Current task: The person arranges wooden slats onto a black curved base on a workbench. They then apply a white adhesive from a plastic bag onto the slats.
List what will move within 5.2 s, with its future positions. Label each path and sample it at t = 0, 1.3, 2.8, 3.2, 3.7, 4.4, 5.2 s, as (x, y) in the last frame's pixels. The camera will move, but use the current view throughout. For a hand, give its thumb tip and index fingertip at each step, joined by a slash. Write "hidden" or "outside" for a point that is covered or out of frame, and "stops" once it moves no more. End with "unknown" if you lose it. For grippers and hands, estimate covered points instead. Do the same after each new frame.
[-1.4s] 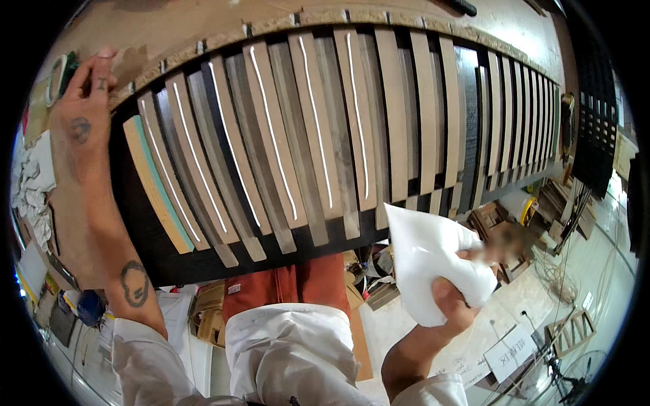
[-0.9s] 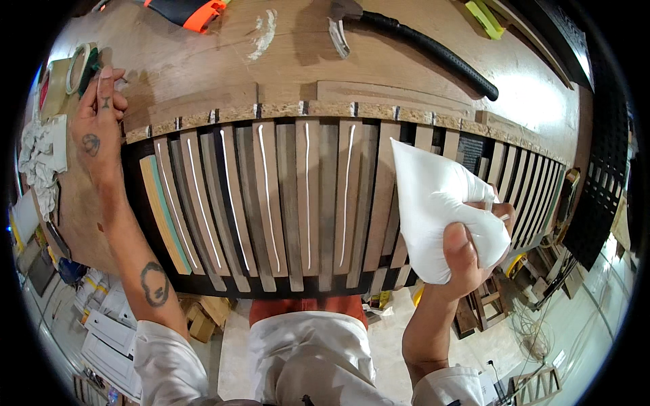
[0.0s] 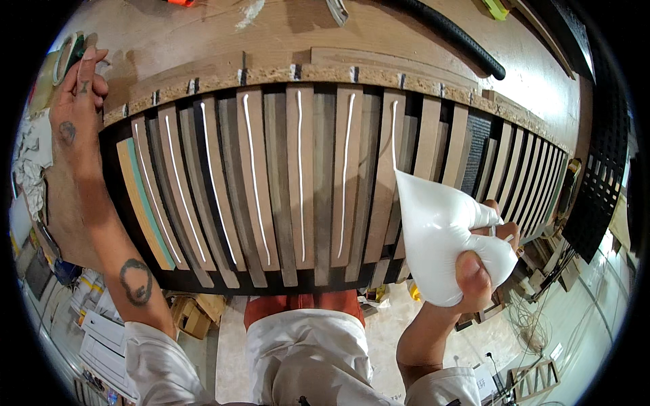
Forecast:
white plastic glue bag: (447, 235) (485, 178) (479, 277) (503, 188) (500, 196) (470, 267) (541, 277)
left hand: (98, 53)/(104, 52) (94, 60)/(96, 57) (84, 63)/(87, 59) (99, 56)/(99, 56) (98, 60)/(96, 60) (94, 57)/(94, 51) (90, 115)/(81, 105)
right hand: (470, 262)/(480, 238) (509, 196)/(518, 162) (503, 298)/(511, 250) (527, 208)/(531, 182) (520, 215)/(526, 184) (489, 280)/(493, 260) (565, 286)/(562, 231)

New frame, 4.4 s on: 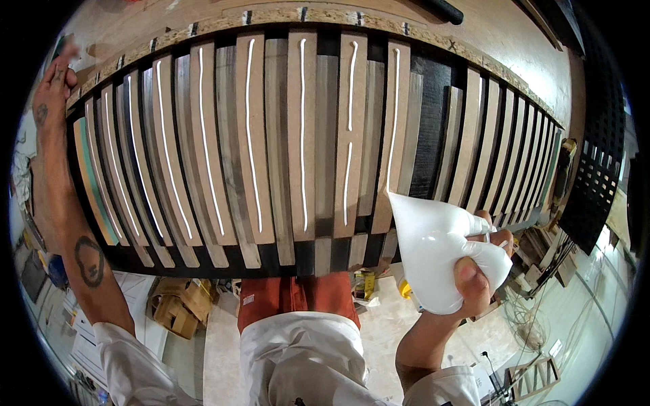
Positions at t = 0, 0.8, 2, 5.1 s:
white plastic glue bag: (443, 250) (540, 263) (517, 137) (519, 205)
left hand: (72, 56)/(74, 51) (65, 107)/(60, 99) (60, 125)/(55, 111) unknown
right hand: (466, 266)/(474, 243) (570, 274)/(562, 204) (531, 152)/(514, 124) (538, 239)/(544, 173)

